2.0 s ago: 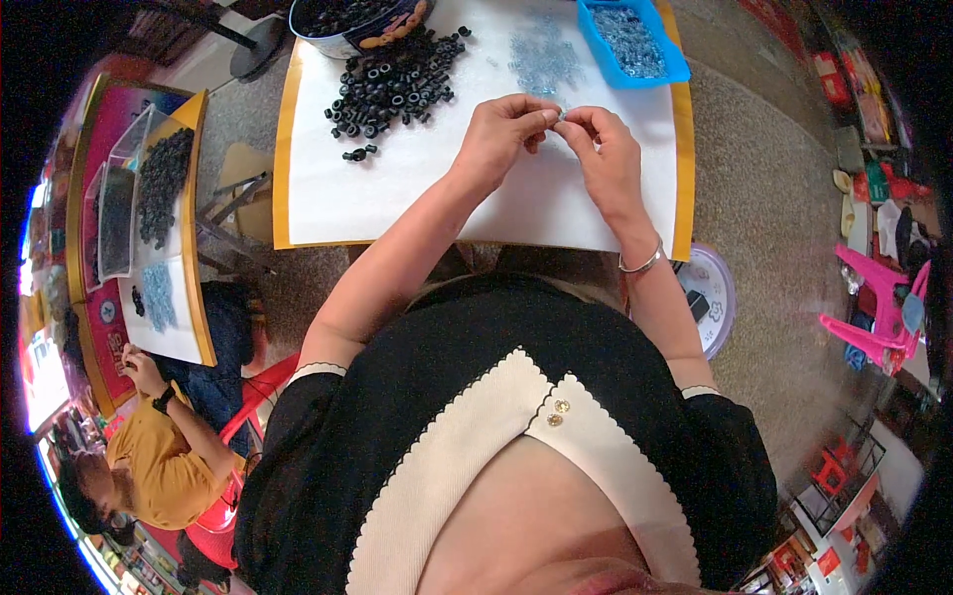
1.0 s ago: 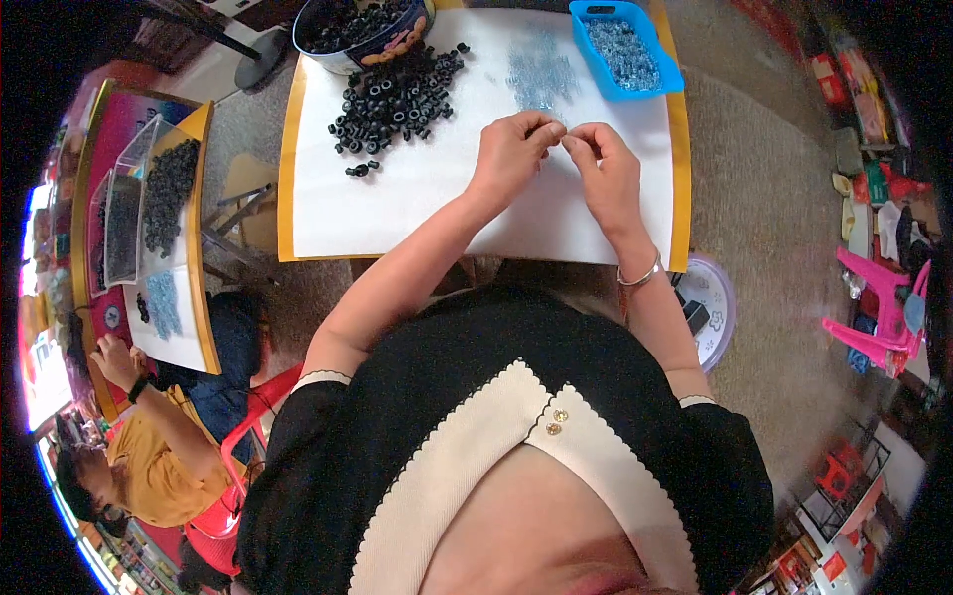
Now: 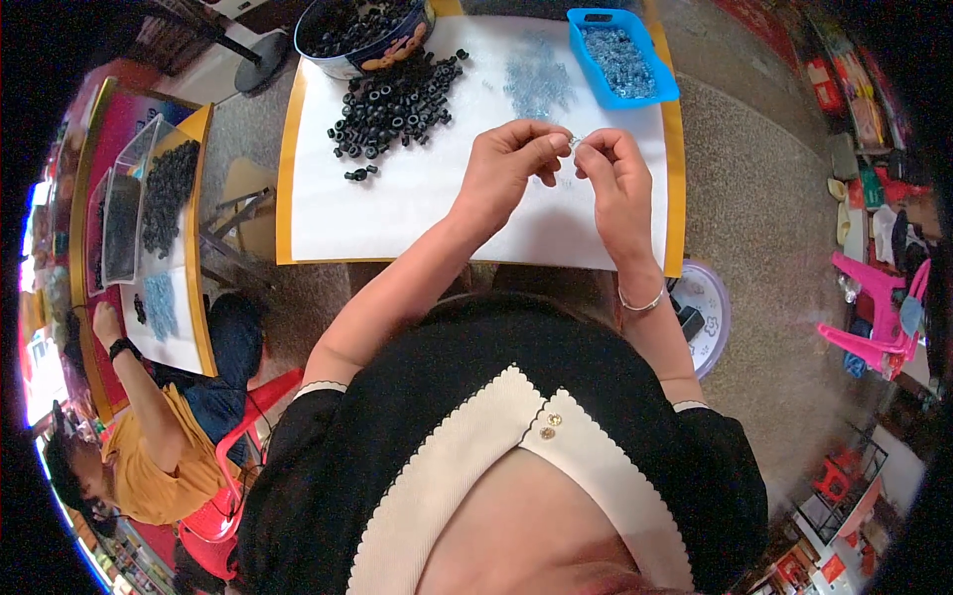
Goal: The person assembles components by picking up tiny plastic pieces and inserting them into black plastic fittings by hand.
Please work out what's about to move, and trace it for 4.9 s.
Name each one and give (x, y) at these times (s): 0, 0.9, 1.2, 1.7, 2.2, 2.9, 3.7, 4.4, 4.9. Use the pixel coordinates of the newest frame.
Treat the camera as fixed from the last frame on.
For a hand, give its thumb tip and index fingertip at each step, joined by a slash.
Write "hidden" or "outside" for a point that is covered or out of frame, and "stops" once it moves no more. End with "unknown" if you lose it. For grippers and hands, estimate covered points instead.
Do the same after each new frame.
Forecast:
tiny translucent blue pieces: (573, 144) (545, 146) (560, 158) hidden hidden hidden hidden hidden hidden
black plastic ring fitting: hidden hidden hidden hidden hidden hidden hidden (420, 160) (439, 175)
left hand: (561, 140)/(569, 141) (532, 141)/(545, 144) (546, 149)/(556, 154) (528, 158)/(536, 166) (503, 184)/(507, 186) (465, 196)/(469, 185) (386, 149)/(383, 138) (405, 163)/(417, 146) (427, 179)/(438, 162)
right hand: (582, 148)/(580, 148) (597, 151)/(597, 146) (566, 169)/(573, 158) (589, 163)/(589, 154) (619, 153)/(618, 144) (595, 162)/(593, 156) (531, 203)/(527, 194) (453, 172)/(446, 161) (540, 170)/(538, 163)

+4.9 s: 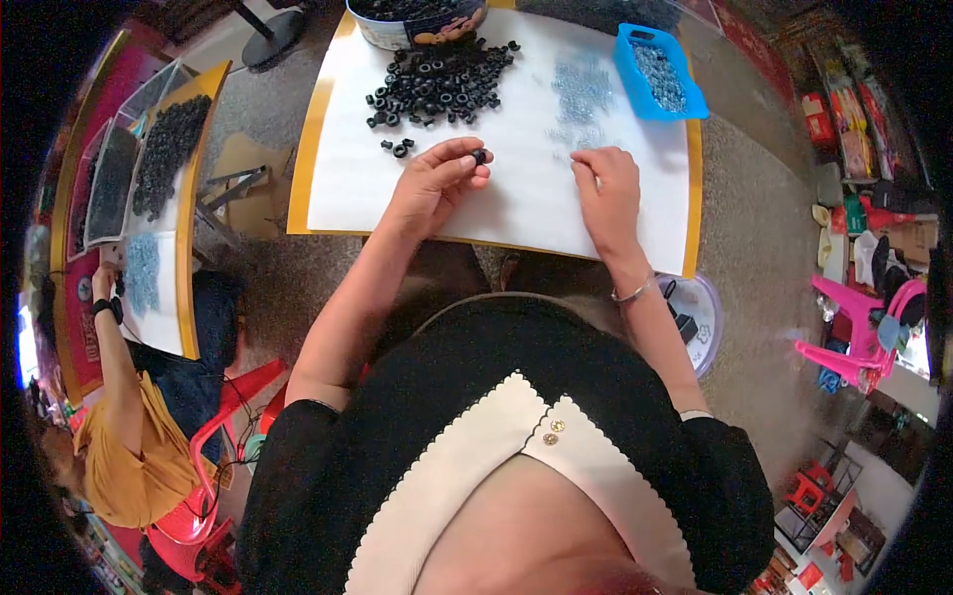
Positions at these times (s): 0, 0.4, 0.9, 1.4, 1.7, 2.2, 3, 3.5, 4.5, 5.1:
black plastic ring fitting: (479, 156) (485, 156) (480, 148) (484, 148) (476, 171) (405, 167) (408, 163) (415, 169) (467, 192) (503, 211)
small black plastic insert: hidden hidden hidden hidden hidden (418, 136) (441, 132) (420, 165) hidden hidden
left hand: (468, 158)/(479, 144) (472, 156)/(483, 144) (465, 150)/(479, 137) (471, 149)/(489, 139) (458, 168)/(479, 157) (394, 170)/(409, 157) (394, 164)/(410, 151) (407, 170)/(423, 156) (458, 190)/(472, 186) (496, 206)/(505, 203)
right hand: (580, 164)/(579, 158) (555, 154)/(558, 149) (491, 144)/(490, 135) (488, 157)/(485, 149) (479, 124)/(473, 115) (430, 139)/(417, 130) (443, 136)/(433, 125) (425, 166)/(412, 157) (472, 193)/(467, 183) (509, 214)/(506, 210)

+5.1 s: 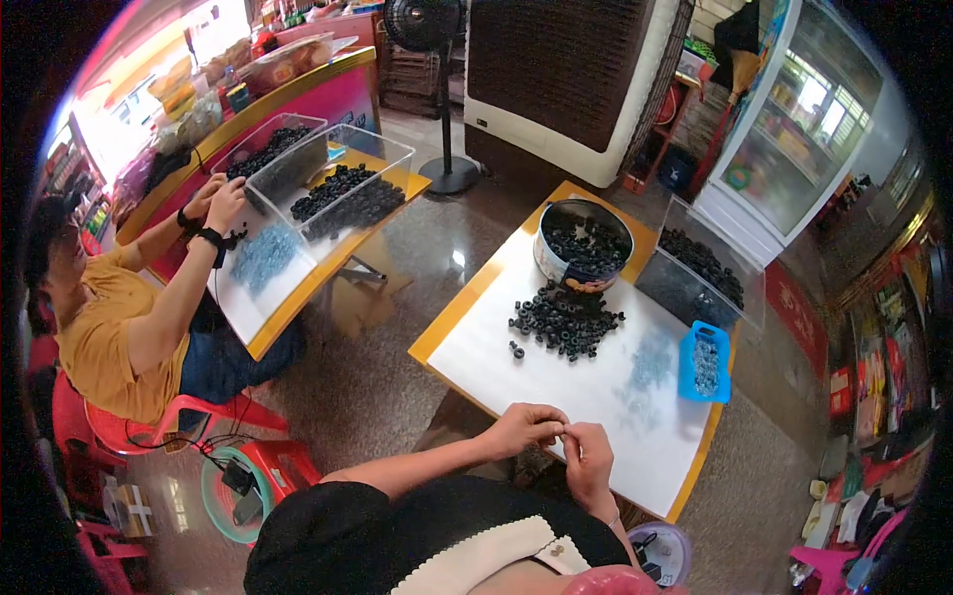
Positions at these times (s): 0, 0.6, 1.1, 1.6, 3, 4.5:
left hand: (561, 424)/(566, 425) (562, 428)/(568, 428) (562, 431)/(566, 433) (559, 431)/(562, 443) (545, 398)/(552, 408) (534, 382)/(543, 380)
right hand: (568, 434)/(568, 429) (565, 439)/(571, 436) (564, 441)/(565, 442) (560, 440)/(568, 441) (628, 302)/(633, 290) (547, 396)/(547, 384)

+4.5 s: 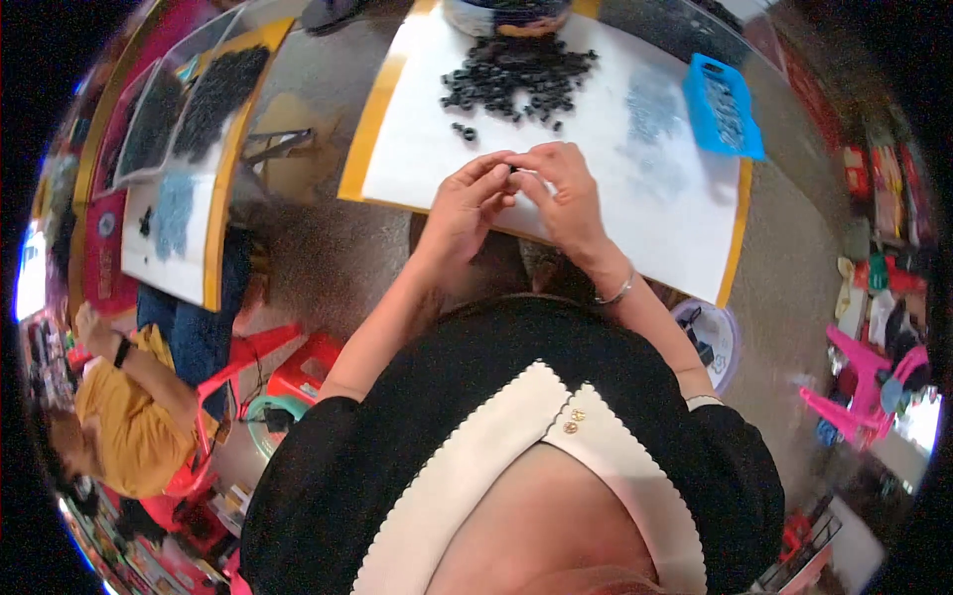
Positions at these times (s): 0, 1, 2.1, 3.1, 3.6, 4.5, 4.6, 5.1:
black plastic ring fitting: (512, 168) (510, 183) (528, 184) (514, 164) (515, 171) stops
left hand: (497, 165)/(509, 158) (503, 175)/(516, 170) (516, 179)/(536, 175) (499, 162)/(514, 151) (507, 170)/(521, 161) (509, 168)/(525, 166) (513, 173)/(528, 173) (513, 170)/(531, 171)
right hand: (520, 177)/(515, 162) (663, 199)/(664, 193) (550, 178)/(550, 161) (522, 166)/(521, 156) (523, 178)/(520, 165) (525, 181)/(524, 167) (524, 186)/(520, 171) (522, 179)/(513, 156)

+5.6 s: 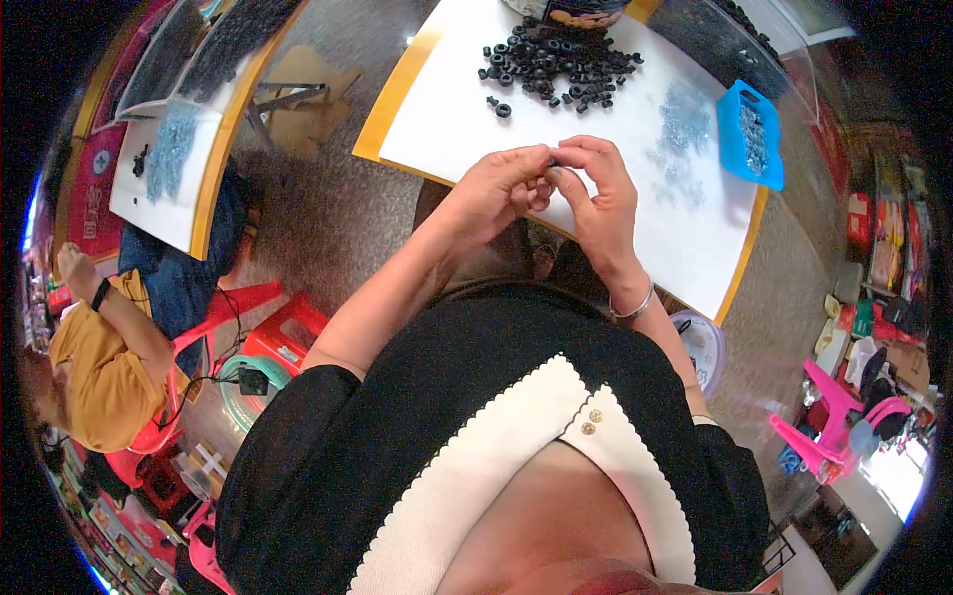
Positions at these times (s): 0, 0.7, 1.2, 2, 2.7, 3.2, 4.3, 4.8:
left hand: (542, 147)/(561, 163) (549, 162)/(554, 144) (548, 161)/(555, 147) (551, 168)/(568, 168) (557, 169)/(564, 185) (539, 152)/(556, 167) (533, 155)/(544, 156) (535, 156)/(548, 159)
right hand: (559, 170)/(556, 150) (572, 165)/(571, 151) (567, 173)/(572, 167) (561, 180)/(574, 166) (558, 176)/(543, 160) (553, 181)/(553, 155) (615, 97)/(616, 92) (582, 113)/(590, 103)

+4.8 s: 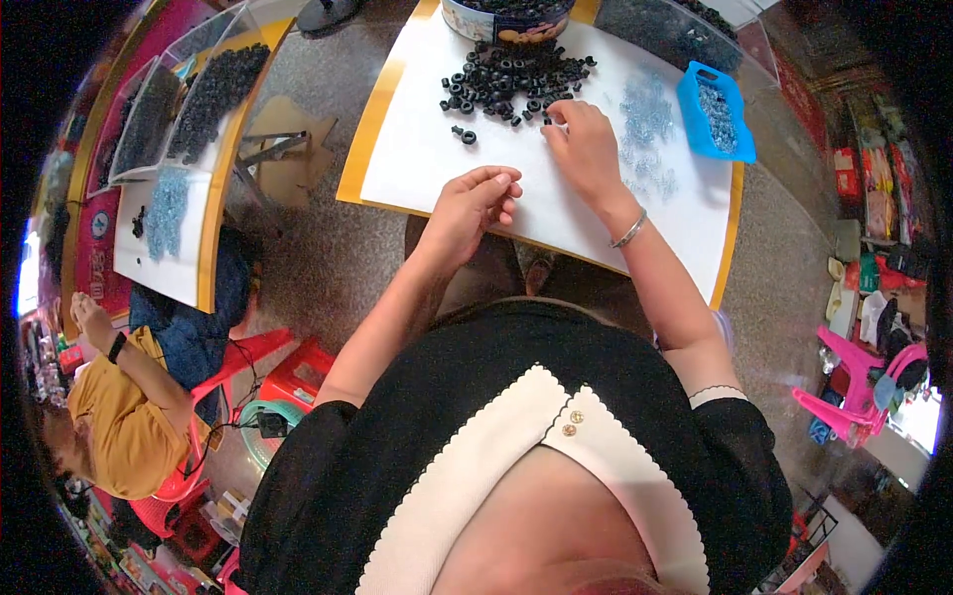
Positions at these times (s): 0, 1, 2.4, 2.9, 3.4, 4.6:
left hand: (505, 176)/(519, 177) (501, 168)/(515, 163) (501, 180)/(509, 166) (500, 176)/(511, 166) (516, 180)/(527, 170) (498, 169)/(511, 158)
right hand: (545, 127)/(551, 115) (529, 172)/(527, 162) (648, 215)/(650, 209) (655, 197)/(659, 193) (554, 189)/(553, 181) (542, 152)/(545, 147)

